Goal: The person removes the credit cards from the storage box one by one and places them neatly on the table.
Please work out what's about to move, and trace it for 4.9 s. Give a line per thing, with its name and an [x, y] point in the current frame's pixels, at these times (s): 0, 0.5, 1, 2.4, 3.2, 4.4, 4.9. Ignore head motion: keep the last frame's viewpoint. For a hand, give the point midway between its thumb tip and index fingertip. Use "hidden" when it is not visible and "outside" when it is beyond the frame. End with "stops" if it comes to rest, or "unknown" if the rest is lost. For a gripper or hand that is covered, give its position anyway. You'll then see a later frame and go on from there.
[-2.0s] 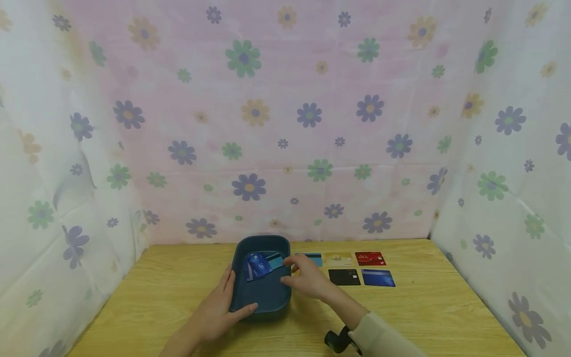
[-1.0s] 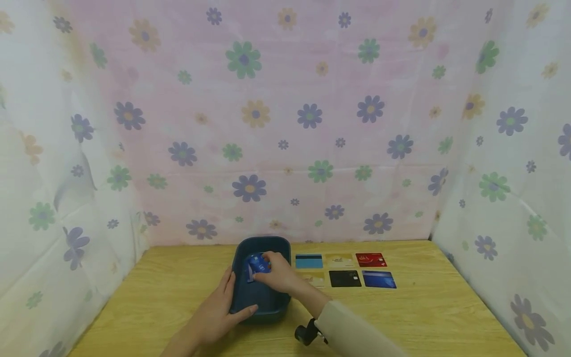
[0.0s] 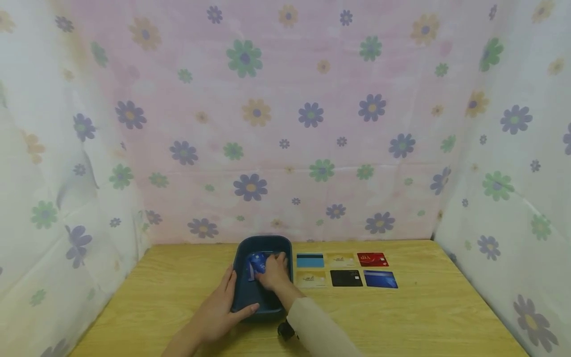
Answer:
blue VIP card: [260, 263] [259, 263] [258, 262] [257, 259] [257, 254] [260, 248] [270, 253]
right hand: [259, 265] [260, 267] [260, 266] [258, 260] [257, 255] [263, 246] [272, 249]

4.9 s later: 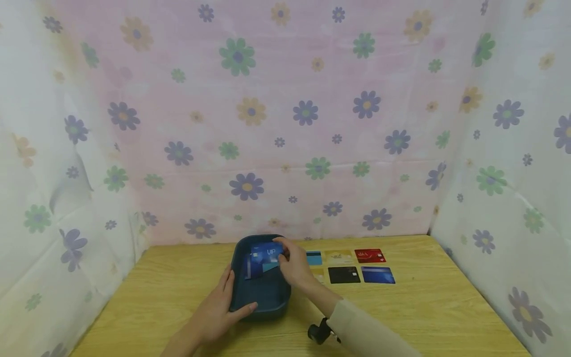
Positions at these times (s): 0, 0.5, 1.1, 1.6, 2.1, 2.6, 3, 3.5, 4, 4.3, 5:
blue VIP card: [267, 252] [277, 258] [292, 261] [301, 263] [308, 277] [311, 299] stops
right hand: [270, 248] [281, 251] [294, 255] [304, 258] [311, 273] [315, 294] [313, 295] stops

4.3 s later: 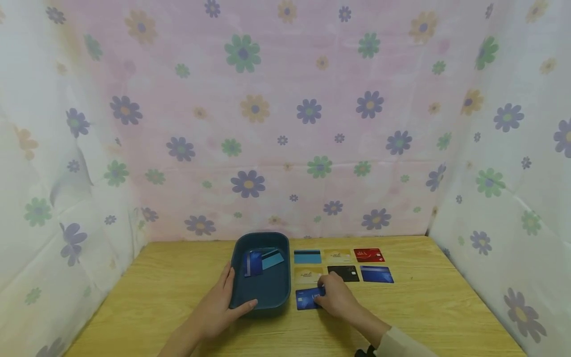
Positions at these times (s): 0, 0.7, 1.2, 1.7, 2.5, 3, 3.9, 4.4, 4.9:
right hand: [310, 294] [310, 295] [310, 295] [307, 286] [275, 263] [258, 259] [251, 264] stops

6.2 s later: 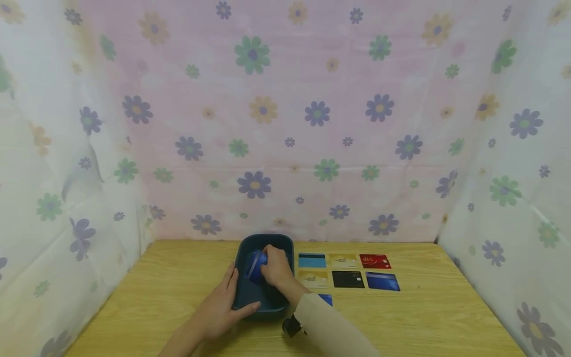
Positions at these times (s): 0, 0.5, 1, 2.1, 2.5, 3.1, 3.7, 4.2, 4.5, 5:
blue card with silver stripe: [256, 265] [257, 268] [259, 274] [265, 274] [271, 274] [279, 274] [286, 274] [297, 273] [306, 274] [321, 277]
right hand: [257, 259] [257, 260] [259, 266] [268, 264] [273, 266] [282, 266] [289, 266] [300, 266] [310, 268] [323, 272]

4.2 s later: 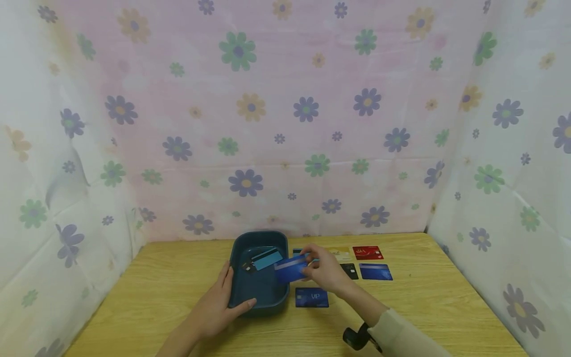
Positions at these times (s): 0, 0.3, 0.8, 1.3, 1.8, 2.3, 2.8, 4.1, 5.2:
blue card with silver stripe: [291, 269] [300, 269] [315, 271] [327, 276] [340, 281] [347, 290] [349, 294] stops
right hand: [294, 262] [304, 263] [317, 267] [330, 272] [344, 278] [351, 286] [352, 290] [348, 292] [337, 281]

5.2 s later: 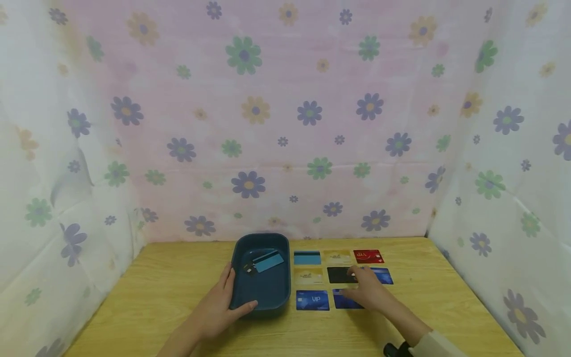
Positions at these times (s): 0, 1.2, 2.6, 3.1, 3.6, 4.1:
right hand: [338, 284] [288, 269] [261, 259] [258, 253] [258, 258] [257, 262]

